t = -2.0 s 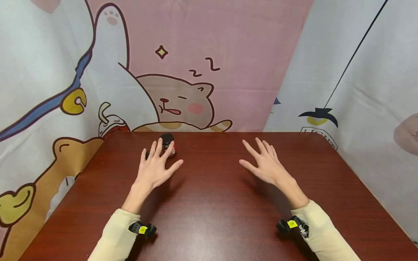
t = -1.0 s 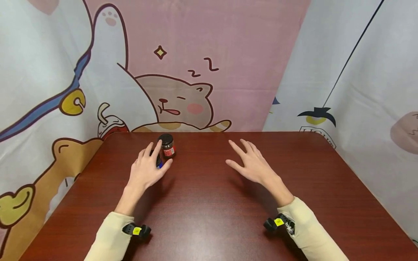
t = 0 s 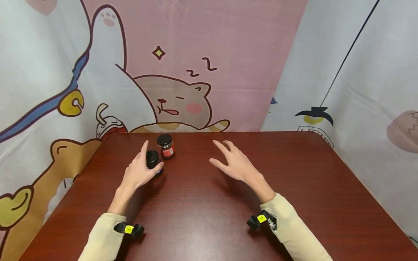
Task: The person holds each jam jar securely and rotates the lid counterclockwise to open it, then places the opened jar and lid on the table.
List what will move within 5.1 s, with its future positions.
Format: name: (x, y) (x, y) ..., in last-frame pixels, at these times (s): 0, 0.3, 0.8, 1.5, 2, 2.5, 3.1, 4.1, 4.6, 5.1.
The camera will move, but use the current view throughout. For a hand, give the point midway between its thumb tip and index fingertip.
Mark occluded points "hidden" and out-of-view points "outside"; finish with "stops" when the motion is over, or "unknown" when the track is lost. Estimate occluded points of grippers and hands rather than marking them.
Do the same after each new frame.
jam jar with blue label: (153, 163) (153, 165) (154, 166) (158, 167) (160, 168) (162, 169) (167, 168) (184, 165) (193, 163) (202, 162)
black lid with white underside: (152, 156) (151, 156) (151, 157) (156, 159) (159, 160) (162, 161) (167, 160) (184, 154) (195, 154) (204, 153)
left hand: (158, 152) (157, 153) (157, 159) (166, 165) (169, 169) (171, 171) (176, 171) (192, 168) (202, 168) (211, 167)
right hand: (216, 150) (208, 153) (192, 153) (170, 156) (162, 159) (164, 162) (168, 162) (187, 158) (197, 157) (207, 156)

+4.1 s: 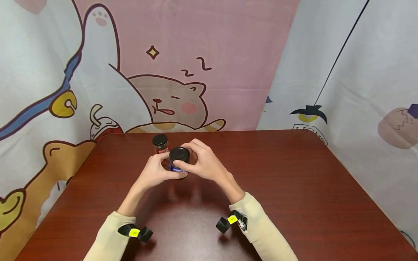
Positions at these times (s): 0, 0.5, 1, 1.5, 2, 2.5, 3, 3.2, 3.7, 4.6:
jam jar with blue label: (179, 165) (189, 163) (198, 162) (204, 160) (206, 162) (206, 163) (206, 164) (206, 166) (207, 171) (205, 161)
black lid with white underside: (180, 154) (190, 153) (199, 153) (209, 152) (213, 154) (215, 155) (214, 156) (214, 158) (212, 162) (213, 152)
left hand: (187, 168) (198, 167) (206, 166) (214, 166) (216, 165) (216, 165) (217, 168) (218, 171) (218, 176) (215, 165)
right hand: (182, 158) (193, 157) (202, 156) (211, 154) (212, 155) (213, 155) (212, 156) (211, 159) (208, 163) (214, 153)

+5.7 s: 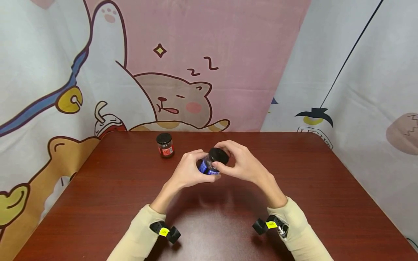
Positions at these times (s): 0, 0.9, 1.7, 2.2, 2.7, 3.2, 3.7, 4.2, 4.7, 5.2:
jam jar with blue label: (210, 165) (210, 166) (209, 163) (209, 164) (209, 166) (207, 164) (204, 160) (201, 156) (199, 156) (197, 155)
black lid with white underside: (219, 156) (217, 157) (216, 155) (218, 157) (219, 157) (219, 153) (220, 150) (222, 147) (222, 147) (220, 151)
left hand: (222, 169) (220, 171) (219, 169) (218, 169) (219, 170) (218, 168) (214, 164) (210, 162) (208, 161) (206, 159)
right hand: (219, 158) (217, 159) (217, 155) (218, 159) (219, 161) (219, 156) (223, 151) (225, 149) (224, 150) (223, 153)

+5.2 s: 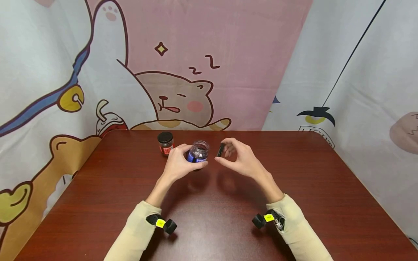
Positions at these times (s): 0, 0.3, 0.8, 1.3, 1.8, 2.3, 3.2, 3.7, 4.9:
black lid with white underside: (221, 150) (220, 153) (220, 157) (219, 162) (218, 165) stops
left hand: (207, 158) (205, 157) (203, 158) (203, 159) (203, 162) (203, 164) (204, 163) (203, 161) (200, 151)
right hand: (224, 152) (223, 155) (224, 159) (224, 163) (222, 166) (221, 166) (223, 168) (222, 168) (224, 151)

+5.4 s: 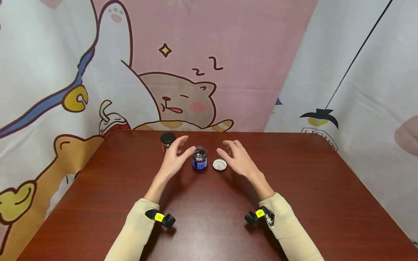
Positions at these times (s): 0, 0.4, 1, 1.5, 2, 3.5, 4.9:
left hand: (195, 142) (190, 140) (184, 137) (178, 135) (173, 135) (162, 133) (168, 144)
right hand: (224, 147) (221, 144) (213, 137) (203, 135) (192, 135) (174, 138) (172, 142)

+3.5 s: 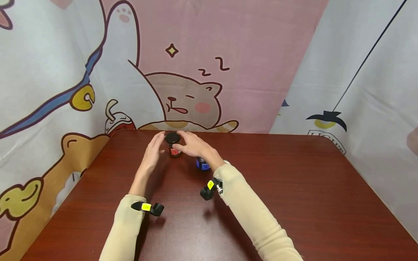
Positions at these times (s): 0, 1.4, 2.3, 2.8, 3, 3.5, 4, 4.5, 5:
left hand: (167, 133) (173, 145) (180, 151) (182, 154) (181, 153) (178, 149) (179, 148) (182, 148) (187, 148)
right hand: (179, 138) (177, 142) (176, 147) (177, 149) (176, 148) (172, 143) (173, 140) (176, 140) (181, 140)

